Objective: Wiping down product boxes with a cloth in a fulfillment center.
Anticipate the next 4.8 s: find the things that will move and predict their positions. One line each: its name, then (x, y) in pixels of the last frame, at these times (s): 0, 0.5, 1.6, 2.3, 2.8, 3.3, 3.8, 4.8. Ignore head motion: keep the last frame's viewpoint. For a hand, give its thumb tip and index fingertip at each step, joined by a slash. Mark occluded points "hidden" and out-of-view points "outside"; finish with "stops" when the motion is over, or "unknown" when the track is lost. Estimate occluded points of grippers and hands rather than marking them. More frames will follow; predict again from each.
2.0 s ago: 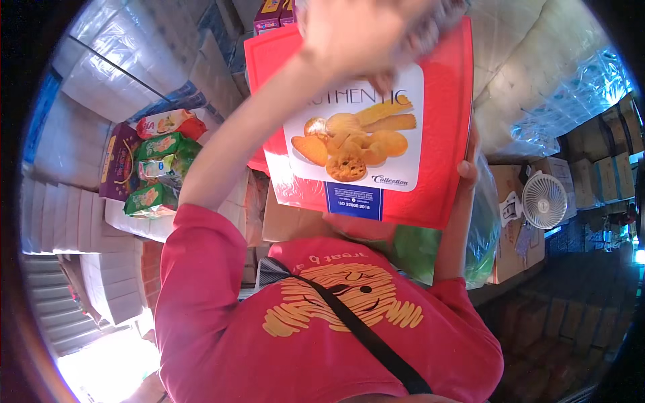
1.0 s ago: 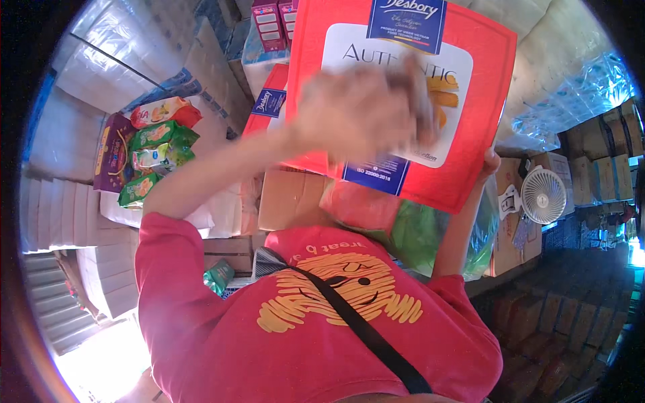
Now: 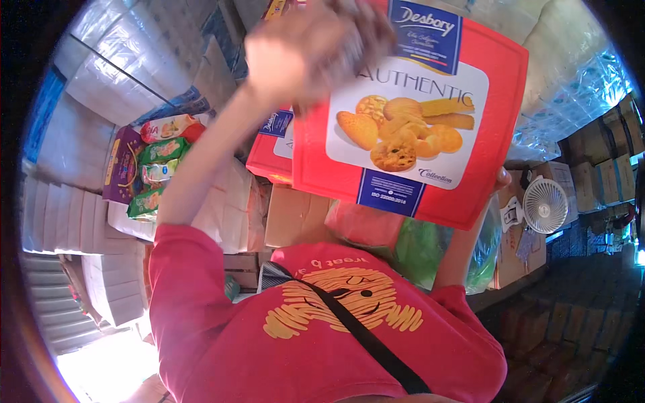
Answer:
red Desbory biscuit box: (405, 123) (397, 130) (421, 112) (406, 116) (401, 130) (407, 131) (405, 123) (371, 95)
brownish fluffy cloth: (348, 40) (326, 25) (350, 153) (297, 116) (293, 97) (298, 60) (253, 47) (348, 75)
left hand: (350, 54)/(351, 34) (332, 13)/outside (346, 183)/(348, 177) (303, 140)/(293, 110) (269, 99)/(285, 72) (313, 61)/(299, 38) (259, 8)/(250, 11) (391, 97)/(359, 62)
right hand: (500, 174)/(480, 124) (490, 165)/(471, 125) (495, 164)/(474, 131) (478, 166)/(458, 133) (480, 149)/(465, 134) (483, 171)/(462, 138) (476, 173)/(460, 139) (412, 144)/(443, 113)

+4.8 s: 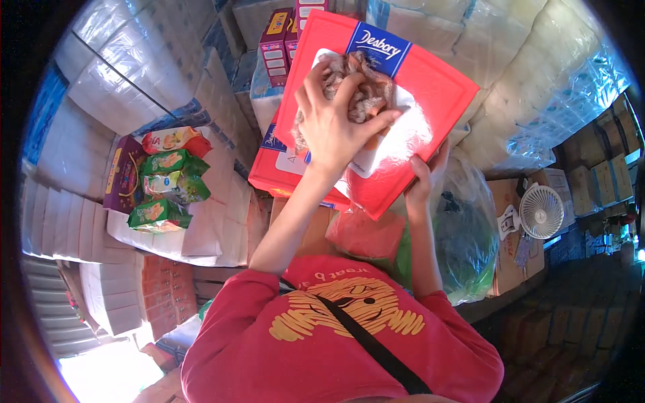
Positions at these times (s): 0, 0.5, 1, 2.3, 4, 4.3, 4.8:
red Desbory biscuit box: (371, 111) (365, 128) (348, 127) (371, 120) (376, 98) (397, 109) (368, 139)
brownish fluffy cloth: (351, 93) (328, 58) (382, 65) (346, 75) (370, 172) (296, 103) (315, 64)
left hand: (391, 113)/(361, 80) (335, 50)/(343, 28) (411, 77)/(424, 59) (374, 82)/(375, 70) (409, 205)/(411, 196) (315, 104)/(311, 95) (333, 62)/(329, 51)
right hand: (411, 158)/(439, 128) (425, 163)/(432, 133) (425, 161)/(419, 130) (434, 147)/(438, 122) (438, 140)/(441, 119) (464, 146)/(452, 131) (427, 163)/(445, 129)

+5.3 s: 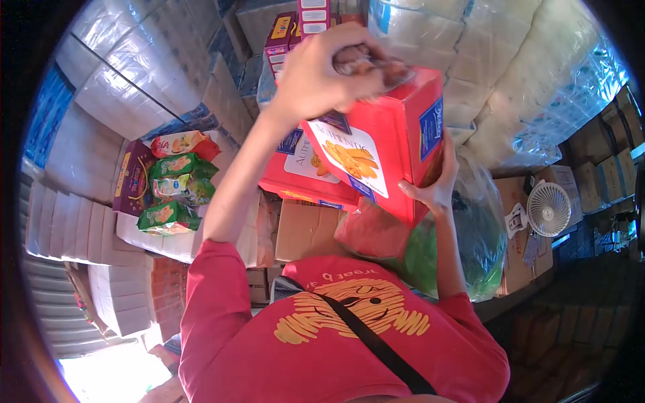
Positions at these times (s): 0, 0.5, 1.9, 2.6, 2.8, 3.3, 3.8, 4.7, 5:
red Desbory biscuit box: (375, 146) (363, 150) (316, 136) stops
brownish fluffy cloth: (368, 69) (382, 66) (281, 119) (342, 141) (341, 143) (328, 157) (337, 155) (422, 99) (431, 102)
purple TopKids gift box: (313, 16) (313, 16) (313, 16) (313, 16) (313, 16) (308, 4) (281, 37) (317, 116) (323, 126)
left hand: (376, 83)/(372, 62) (392, 83)/(384, 67) (263, 98)/(270, 96) (325, 124)/(336, 122) (327, 122)/(336, 117) (333, 15)/(285, 5) (239, 48)/(243, 46) (242, 155)/(258, 120) (237, 157)/(257, 121)
right hand: (397, 181)/(438, 123) (383, 189)/(426, 125) (361, 135)/(369, 123) (325, 169)/(349, 124) (324, 172)/(352, 126) (323, 176)/(341, 138) (332, 174)/(347, 134) (410, 110)/(421, 77) (426, 87)/(426, 60)

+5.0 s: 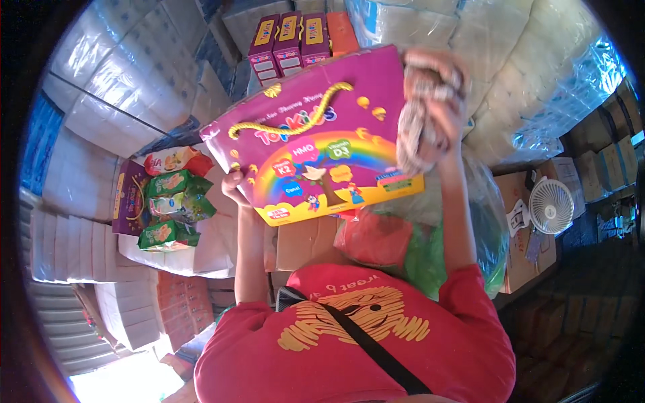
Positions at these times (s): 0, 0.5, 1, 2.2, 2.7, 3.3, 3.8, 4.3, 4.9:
brownish fluffy cloth: (428, 109) (431, 137) (384, 41) (388, 44) (457, 134) (435, 58) (432, 59) (388, 71) (375, 61)
purple TopKids gift box: (314, 139) (301, 125) (322, 151) (354, 142) (349, 139) (337, 112) (341, 109) (340, 111) (321, 115)
left hand: (228, 176)/(246, 136) (222, 175)/(241, 146) (246, 172)/(265, 149) (275, 150)/(292, 137) (271, 156)/(289, 140) (314, 176)/(304, 156) (283, 170)/(247, 126) (367, 124)/(317, 49) (341, 123)/(269, 64)
right hand: (422, 93)/(422, 62) (424, 142)/(416, 115) (400, 18)/outside (384, 59)/(385, 27) (440, 172)/(439, 140) (428, 109)/(428, 72) (421, 99)/(423, 87) (385, 59)/(384, 35) (337, 53)/(345, 42)

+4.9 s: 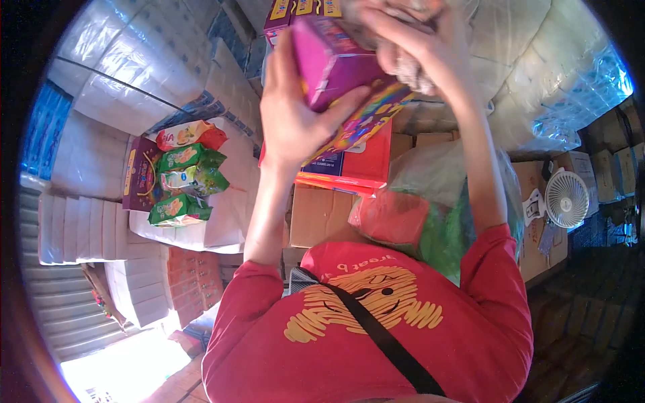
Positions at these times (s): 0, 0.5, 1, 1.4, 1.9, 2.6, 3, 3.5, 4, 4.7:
brownish fluffy cloth: (398, 30) (445, 38) (461, 50) (448, 50) (429, 32) outside (388, 21) (391, 39) (367, 40) (449, 49)
purple TopKids gift box: (343, 81) (375, 70) (389, 71) (380, 68) (362, 78) (344, 91) (333, 95) (344, 92) (354, 110) (388, 78)
left hand: (363, 92)/(288, 30) (402, 87)/(339, 18) (410, 94)/(356, 19) (402, 89)/(339, 17) (382, 96)/(317, 30) (350, 106)/(276, 57) (333, 110)/(262, 66) (375, 112)/(319, 36) (367, 103)/(314, 25) (405, 93)/(363, 13)
right hand: (360, 20)/(368, 11) (431, 31)/(432, 27) (453, 33)/(450, 28) (435, 30)/(442, 24) (414, 20)/(412, 25) outside (377, 23)/(376, 10) (392, 28)/(391, 22) (368, 25)/(373, 0) (453, 39)/(454, 25)

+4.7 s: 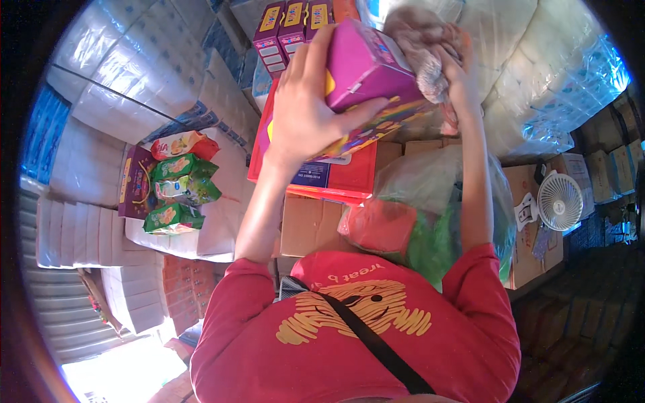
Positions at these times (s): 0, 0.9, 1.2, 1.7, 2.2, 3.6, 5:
brownish fluffy cloth: (428, 55) (436, 95) (420, 89) (297, 87) (348, 94) (278, 75) (384, 85)
purple TopKids gift box: (361, 89) (334, 117) (332, 113) (379, 115) (383, 124) (347, 120) (318, 112)
left hand: (380, 103)/(334, 26) (390, 137)/(407, 81) (274, 122)/(256, 56) (307, 140)/(266, 50) (339, 102)/(330, 53) (285, 80)/(270, 55) (380, 98)/(370, 53)
right hand: (431, 45)/(433, 31) (435, 83)/(436, 73) (413, 81)/(422, 59) (264, 83)/(290, 32) (424, 135)/(424, 101) (375, 137)/(401, 96) (364, 134)/(401, 91)

